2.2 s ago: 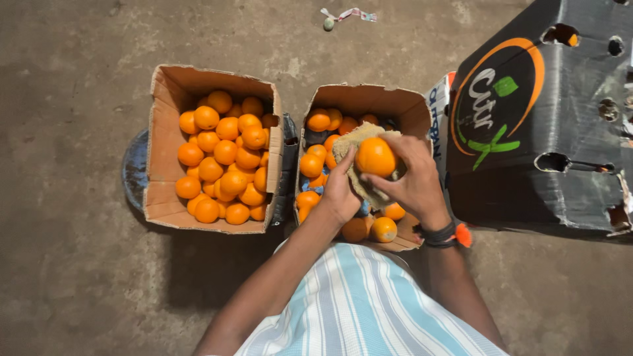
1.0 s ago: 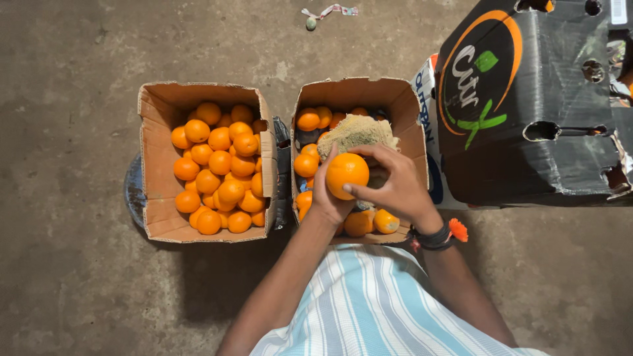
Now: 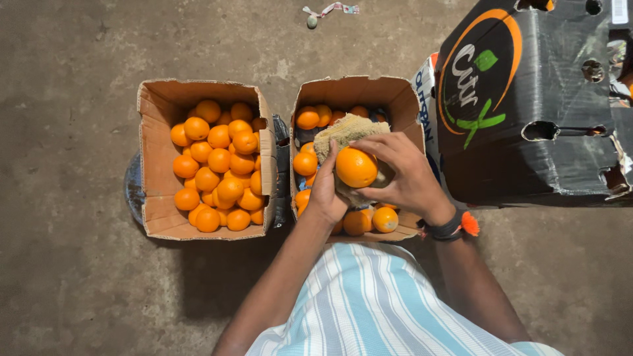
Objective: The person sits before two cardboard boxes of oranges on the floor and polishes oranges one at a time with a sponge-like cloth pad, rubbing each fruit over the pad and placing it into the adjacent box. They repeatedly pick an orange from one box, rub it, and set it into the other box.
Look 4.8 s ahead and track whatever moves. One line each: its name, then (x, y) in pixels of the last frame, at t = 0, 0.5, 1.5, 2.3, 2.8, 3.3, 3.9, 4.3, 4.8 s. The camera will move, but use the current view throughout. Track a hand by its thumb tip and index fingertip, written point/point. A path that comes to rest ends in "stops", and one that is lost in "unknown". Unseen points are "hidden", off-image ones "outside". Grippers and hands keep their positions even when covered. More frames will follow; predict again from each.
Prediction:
orange: (356, 166) (367, 151) (366, 152) (353, 163) (349, 179) (348, 171) (356, 178) (356, 160) (341, 164)
beige cloth pad: (351, 141) (352, 165) (347, 162) (349, 143) (352, 148) (350, 144) (342, 164) (344, 174) (345, 181)
left hand: (330, 141)/(361, 140) (335, 144)/(359, 137) (331, 144)/(355, 135) (330, 140)/(360, 137) (331, 143)/(360, 144) (328, 141)/(356, 141) (331, 149)/(355, 143) (328, 149)/(352, 142) (319, 150)/(345, 144)
right hand: (362, 191)/(356, 143) (361, 173)/(372, 129) (367, 180)/(364, 129) (354, 186)/(350, 136) (350, 197)/(345, 155) (348, 193)/(348, 147) (350, 199)/(346, 158) (349, 186)/(353, 137) (353, 187)/(355, 131)

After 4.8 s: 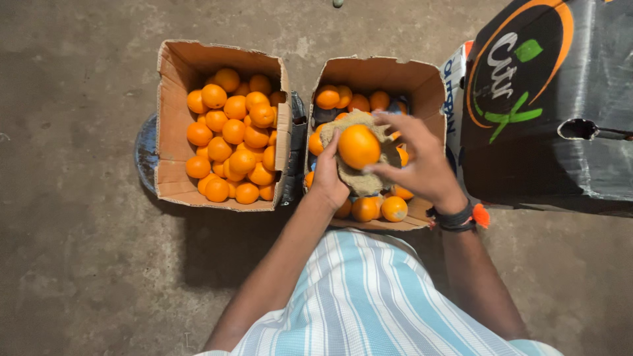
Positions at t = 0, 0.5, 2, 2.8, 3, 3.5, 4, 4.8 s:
orange: (359, 146) (357, 156) (362, 152) (376, 125) (358, 153) (364, 146) (359, 143) (383, 120)
beige cloth pad: (358, 166) (356, 130) (352, 133) (357, 150) (356, 130) (352, 131) (349, 131) (359, 149)
right hand: (368, 171)/(378, 114) (355, 181)/(363, 118) (351, 171)/(360, 128) (359, 147)/(378, 105) (352, 174)/(361, 127) (359, 169)/(360, 124) (357, 170)/(362, 123) (367, 134)/(394, 96)

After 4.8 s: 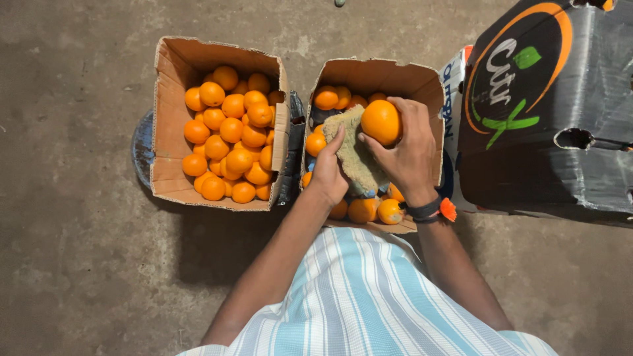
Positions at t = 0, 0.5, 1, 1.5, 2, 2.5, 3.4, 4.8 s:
orange: (381, 123) (382, 117) (369, 132) (377, 138) (375, 143) (377, 141) (363, 138) (375, 93)
beige cloth pad: (356, 150) (359, 149) (361, 156) (357, 145) (356, 140) (358, 140) (360, 121) (363, 116)
left hand: (339, 127)/(360, 122) (341, 127)/(362, 122) (340, 126)/(363, 122) (346, 127)/(366, 121) (344, 124)/(367, 118) (347, 124)/(374, 120) (339, 115)/(369, 115) (350, 87)/(369, 82)
right hand: (364, 136)/(392, 99) (373, 138)/(395, 93) (364, 148)/(380, 109) (367, 159)/(382, 112) (364, 165)/(379, 118) (371, 168)/(379, 120) (356, 161)/(369, 118) (361, 89)/(380, 68)

